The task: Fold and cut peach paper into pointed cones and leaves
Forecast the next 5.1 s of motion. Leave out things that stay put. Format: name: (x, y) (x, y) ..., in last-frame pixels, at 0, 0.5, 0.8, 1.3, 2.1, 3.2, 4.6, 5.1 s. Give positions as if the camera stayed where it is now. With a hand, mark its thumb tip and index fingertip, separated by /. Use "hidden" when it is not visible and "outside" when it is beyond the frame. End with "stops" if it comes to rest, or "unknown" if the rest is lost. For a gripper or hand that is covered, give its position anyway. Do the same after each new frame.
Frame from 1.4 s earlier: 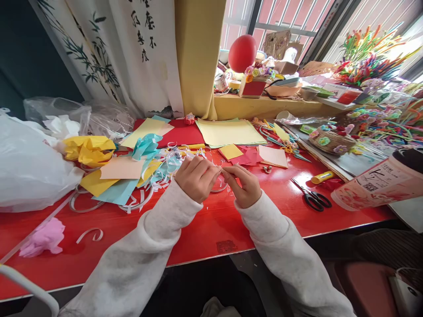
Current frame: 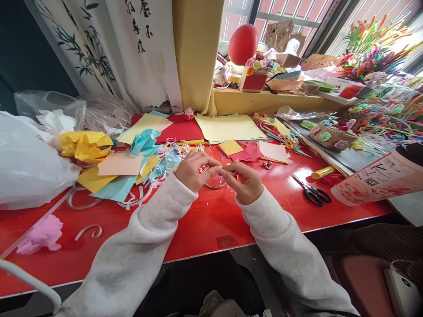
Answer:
peach paper cone with thin stem: (222, 169) (219, 165) (219, 165) (219, 167) (229, 156) (200, 138) (239, 146) (235, 143)
left hand: (221, 169)/(220, 168) (216, 168)/(218, 164) (217, 171)/(218, 166) (217, 169)/(218, 167) (198, 164)/(204, 162) (213, 159)/(213, 161) (211, 162)/(213, 152) (210, 163)/(213, 155)
right hand: (224, 174)/(221, 175) (223, 175)/(216, 169) (224, 174)/(217, 170) (223, 174)/(216, 169) (225, 176)/(219, 170) (212, 191)/(212, 166) (216, 158)/(214, 156) (216, 160)/(216, 153)

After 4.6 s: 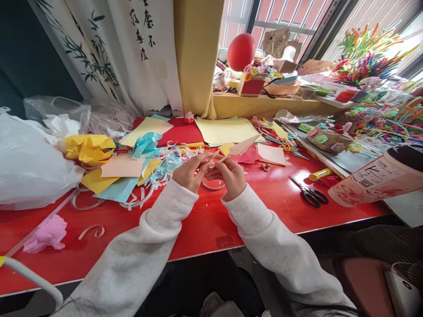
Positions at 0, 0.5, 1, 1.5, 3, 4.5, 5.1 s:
peach paper cone with thin stem: (237, 149) (233, 146) (227, 143) (227, 144) (225, 143) (216, 145) (209, 148)
left hand: (209, 164)/(212, 154) (209, 164)/(212, 157) (204, 164)/(212, 157) (207, 167)/(217, 158) (212, 170)/(217, 164) (217, 176)/(216, 167) (213, 174)/(214, 169)
right hand: (215, 160)/(213, 158) (215, 162)/(214, 156) (219, 159)/(214, 153) (216, 162)/(213, 158) (215, 166)/(212, 163) (213, 171)/(209, 167) (214, 171)/(208, 171)

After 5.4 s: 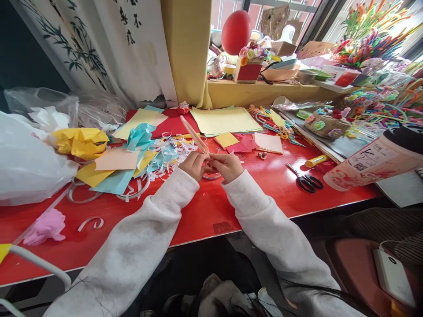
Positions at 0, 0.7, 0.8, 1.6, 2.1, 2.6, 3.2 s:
peach paper cone with thin stem: (198, 140) (208, 131) (211, 128) (184, 133) (203, 141) (213, 121) (239, 98)
left hand: (209, 164)/(209, 158) (212, 160)/(205, 142) (211, 158)/(206, 143) (200, 146)/(198, 151) (198, 147)/(196, 155) (157, 141)/(163, 146) (160, 143)/(164, 147)
right hand: (211, 161)/(204, 160) (208, 155)/(212, 148) (210, 153)/(214, 150) (207, 160)/(202, 160) (200, 170)/(191, 159) (244, 117)/(240, 85) (246, 107)/(241, 89)

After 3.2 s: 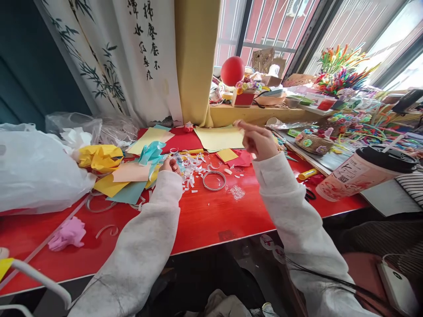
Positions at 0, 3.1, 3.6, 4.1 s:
square peach paper sheet: hidden (260, 155) (284, 120) (206, 160)
left hand: (171, 158)/(175, 161) (215, 177)/(216, 178) (210, 167)/(208, 165) unknown
right hand: (245, 131)/(239, 117) (255, 158)/(260, 150) (280, 129)/(280, 120) (222, 158)/(211, 155)

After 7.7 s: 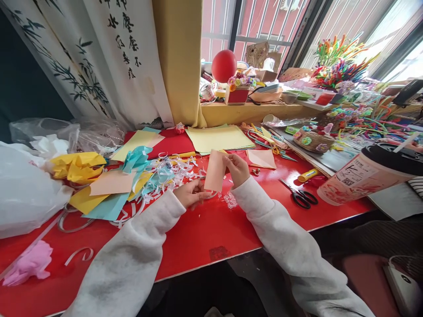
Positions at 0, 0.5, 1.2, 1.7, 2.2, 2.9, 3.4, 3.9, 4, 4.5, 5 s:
square peach paper sheet: (215, 171) (206, 162) (206, 177) (209, 187) (211, 192) (213, 195) (213, 197) (209, 201) stops
left hand: (212, 187)/(203, 191) (199, 174)/(184, 158) (201, 176)/(199, 166) (205, 177)/(204, 167) (202, 179)/(206, 169) (208, 183)/(210, 174) (207, 186)/(212, 189) (209, 189)/(208, 187) stops
right hand: (224, 156)/(225, 162) (220, 159)/(223, 164) (220, 166)/(219, 164) (216, 173)/(210, 169) (215, 172)/(212, 171) (213, 173)/(212, 176) (211, 175)/(210, 178) (208, 180)/(207, 183) stops

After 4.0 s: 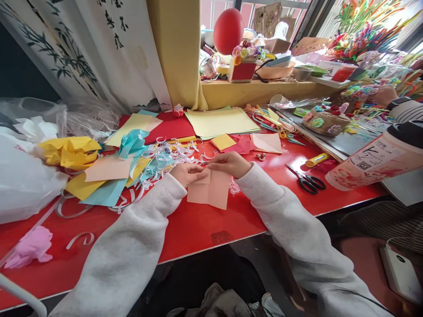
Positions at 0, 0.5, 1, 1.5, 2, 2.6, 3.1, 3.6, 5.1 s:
square peach paper sheet: (210, 187) (210, 188) (211, 186) (213, 187) (215, 182) (206, 173) (203, 173) (205, 175) (204, 177)
left hand: (210, 175)/(209, 172) (209, 175)/(207, 173) (211, 174)/(207, 173) (212, 174)/(204, 179) (210, 176)/(207, 179) (201, 159)/(201, 159) (201, 160)/(201, 162) stops
right hand: (208, 167)/(208, 169) (208, 168)/(207, 169) (209, 165)/(208, 166) (209, 164)/(210, 165) (211, 160)/(213, 161) (213, 159)/(206, 147) (219, 147)/(211, 156) (215, 152)/(208, 148) (214, 149)/(203, 143)

